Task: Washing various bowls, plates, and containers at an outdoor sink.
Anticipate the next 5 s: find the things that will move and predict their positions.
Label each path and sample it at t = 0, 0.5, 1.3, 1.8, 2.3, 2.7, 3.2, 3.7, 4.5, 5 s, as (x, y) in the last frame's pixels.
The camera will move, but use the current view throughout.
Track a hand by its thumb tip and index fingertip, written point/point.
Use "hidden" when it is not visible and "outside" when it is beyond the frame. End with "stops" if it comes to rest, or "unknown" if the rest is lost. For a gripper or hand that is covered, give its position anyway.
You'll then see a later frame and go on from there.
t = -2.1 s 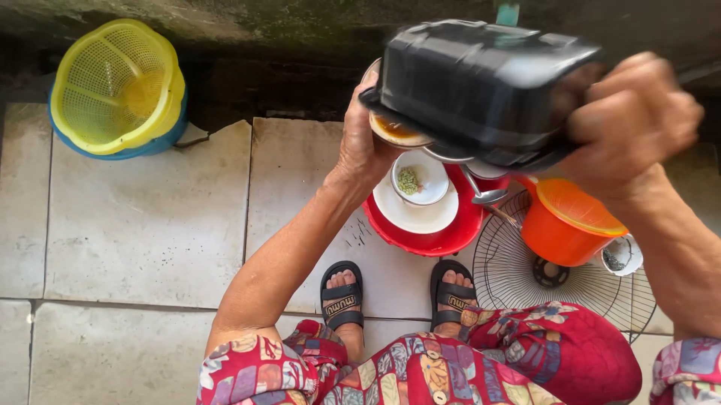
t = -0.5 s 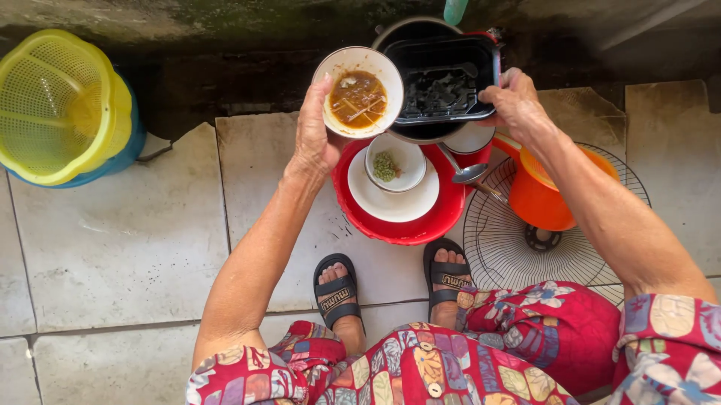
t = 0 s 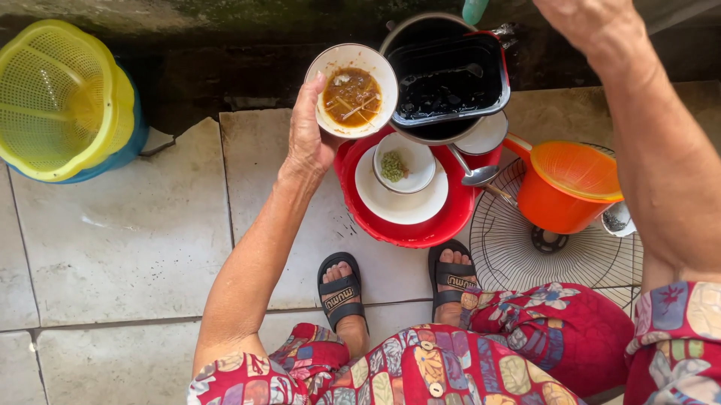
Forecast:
black plastic food container: (448, 79) (448, 79) (448, 79) (448, 79) (448, 79) (437, 91) (444, 96) (414, 108) hidden hidden
white bowl with brown sauce stains: (350, 91) (346, 93) (353, 96) (355, 96) (350, 97) (341, 99) (324, 97) (314, 89) outside hidden
left hand: (319, 82)/(331, 71) (316, 86)/(328, 74) (321, 87)/(333, 75) (323, 86)/(336, 75) (318, 88)/(331, 77) (308, 93)/(324, 79) (291, 93)/(306, 80) (283, 90)/(293, 76) outside unknown

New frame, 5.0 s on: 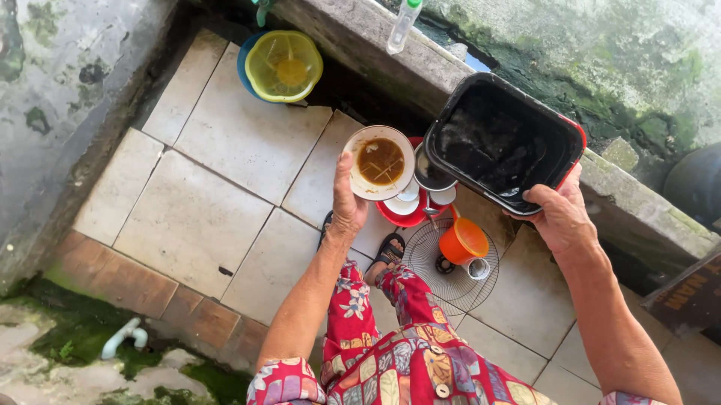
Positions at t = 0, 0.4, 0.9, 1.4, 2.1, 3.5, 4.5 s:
black plastic food container: (504, 144) (507, 129) (511, 121) (470, 118) (477, 146) (598, 181) (619, 335)
white bowl with brown sauce stains: (379, 162) (382, 157) (378, 153) (380, 148) (377, 142) outside (489, 211)
left hand: (348, 161)/(361, 148) (354, 162)/(362, 146) (350, 146)/(355, 141) (351, 137)/(356, 135) (349, 132)/(357, 122) outside (488, 210)/(467, 184)
right hand: (531, 201)/(550, 147) (536, 183)/(547, 143) (539, 175)/(560, 130) (510, 150)/(543, 77) (507, 148)/(550, 130) (560, 241)/(597, 208) (561, 345)/(577, 347)

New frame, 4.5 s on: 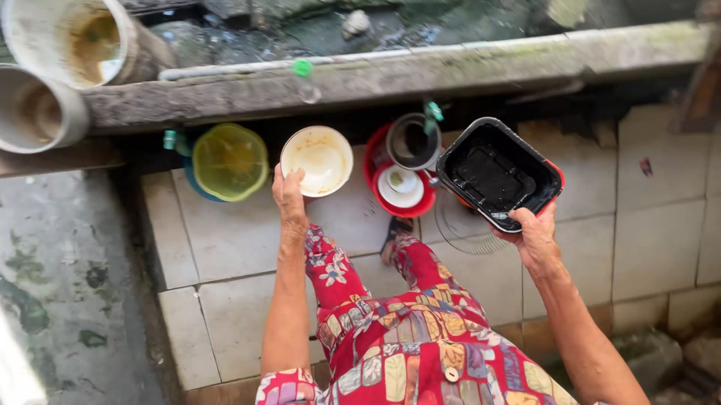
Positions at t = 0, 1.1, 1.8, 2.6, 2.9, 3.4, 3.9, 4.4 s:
black plastic food container: (499, 174) (504, 160) (479, 220) (457, 227) (461, 217) stops
white bowl with brown sauce stains: (317, 161) (494, 141) (497, 194) (466, 205) (459, 214) stops
dark dishcloth: (416, 138) (416, 138) (416, 138) (416, 138) (416, 138) (415, 167) (426, 167) (426, 167)
left hand: (305, 165)/(285, 154) (412, 194)/(405, 184) (446, 235)/(448, 229) (442, 238)/(442, 234) (441, 233)/(438, 229) (446, 232)/(440, 225) (434, 241)/(431, 241) (384, 233)/(375, 232)
right hand: (509, 208)/(531, 195) (471, 218)/(478, 208) (468, 252)/(471, 250) (455, 251)/(459, 255) (476, 224)/(481, 228) (421, 176)/(419, 162) (423, 161)/(425, 162) (422, 166)/(426, 160)

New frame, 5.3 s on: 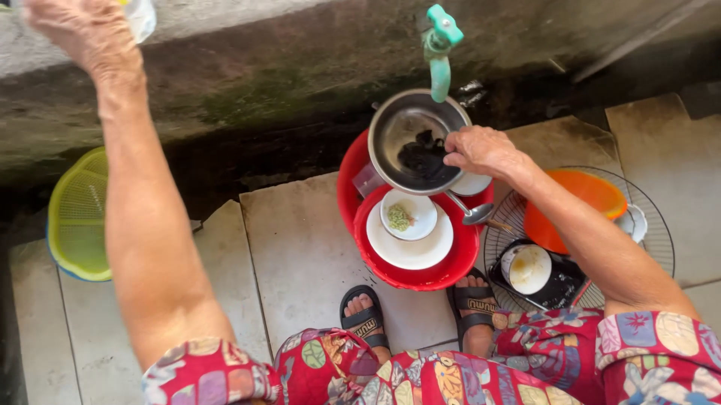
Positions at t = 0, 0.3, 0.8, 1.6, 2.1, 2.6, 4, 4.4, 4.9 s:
stainless steel bowl: (419, 142) (419, 142) (419, 142) (415, 128) (410, 128) (414, 128) (422, 125) (425, 125) (428, 124)
clear dish soap bottle with green cap: hidden (213, 72) (461, 126) (551, 122) (550, 125) (543, 129) (553, 126) (550, 125) (548, 123)
right hand: (451, 161)/(455, 154) (475, 138)/(471, 127) (471, 190)/(458, 123) (523, 177)/(551, 122) (524, 178)/(551, 124) (520, 185)/(544, 133) (524, 178)/(552, 125) stops

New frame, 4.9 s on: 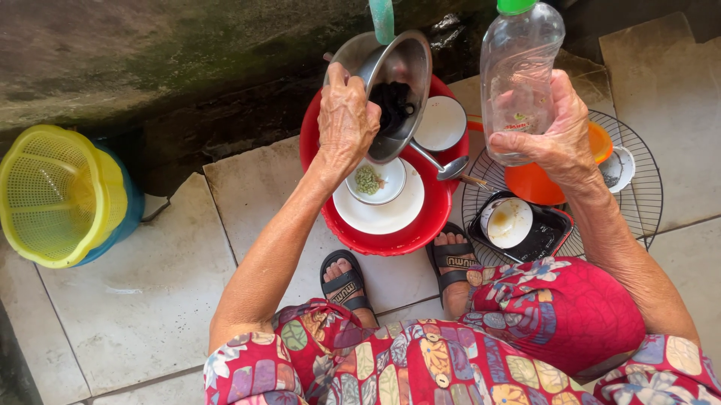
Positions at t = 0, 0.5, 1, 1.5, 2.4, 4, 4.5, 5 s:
stainless steel bowl: (393, 97) (353, 112) (269, 136) (284, 152) (331, 160) (285, 131) (297, 139) (318, 144)
clear dish soap bottle with green cap: (518, 84) (506, 86) (379, 93) (363, 98) (306, 100) hidden hidden hidden
left hand: (362, 101)/(357, 97) (299, 130)/(302, 123) (224, 171)/(223, 166) (233, 181)/(227, 186) (279, 181)/(274, 182) (227, 164)/(216, 158) (244, 168)/(233, 160) (263, 188)/(266, 151)
right hand: (494, 146)/(520, 86) (484, 153)/(501, 88) (430, 132)/(404, 74) (367, 77)/(357, 77) (316, 53)/(312, 61) unknown

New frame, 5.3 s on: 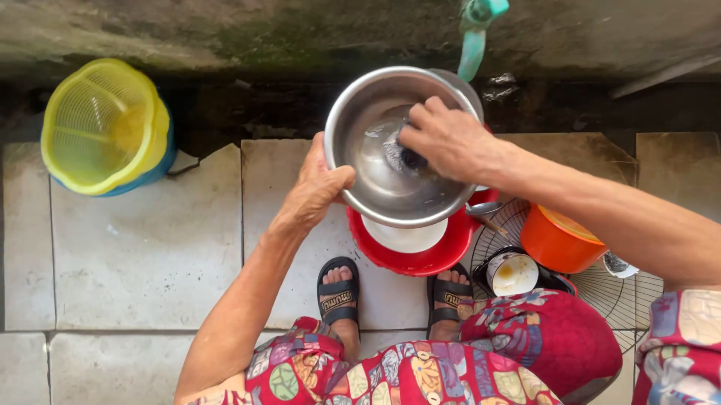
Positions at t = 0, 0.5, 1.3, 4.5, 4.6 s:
stainless steel bowl: (403, 146) (400, 138) (434, 130) (382, 53) (383, 84)
dark dishcloth: (412, 152) (412, 141) (411, 120) (429, 53) (436, 115)
left hand: (356, 176)/(354, 141) (352, 170)/(344, 143) (358, 165)/(367, 117) (301, 76)/(314, 14) (306, 114)/(316, 49)
right hand: (424, 148)/(410, 130) (402, 156)/(380, 145) (395, 126)/(434, 119) (440, 57)/(425, 48) (422, 128)/(428, 103)

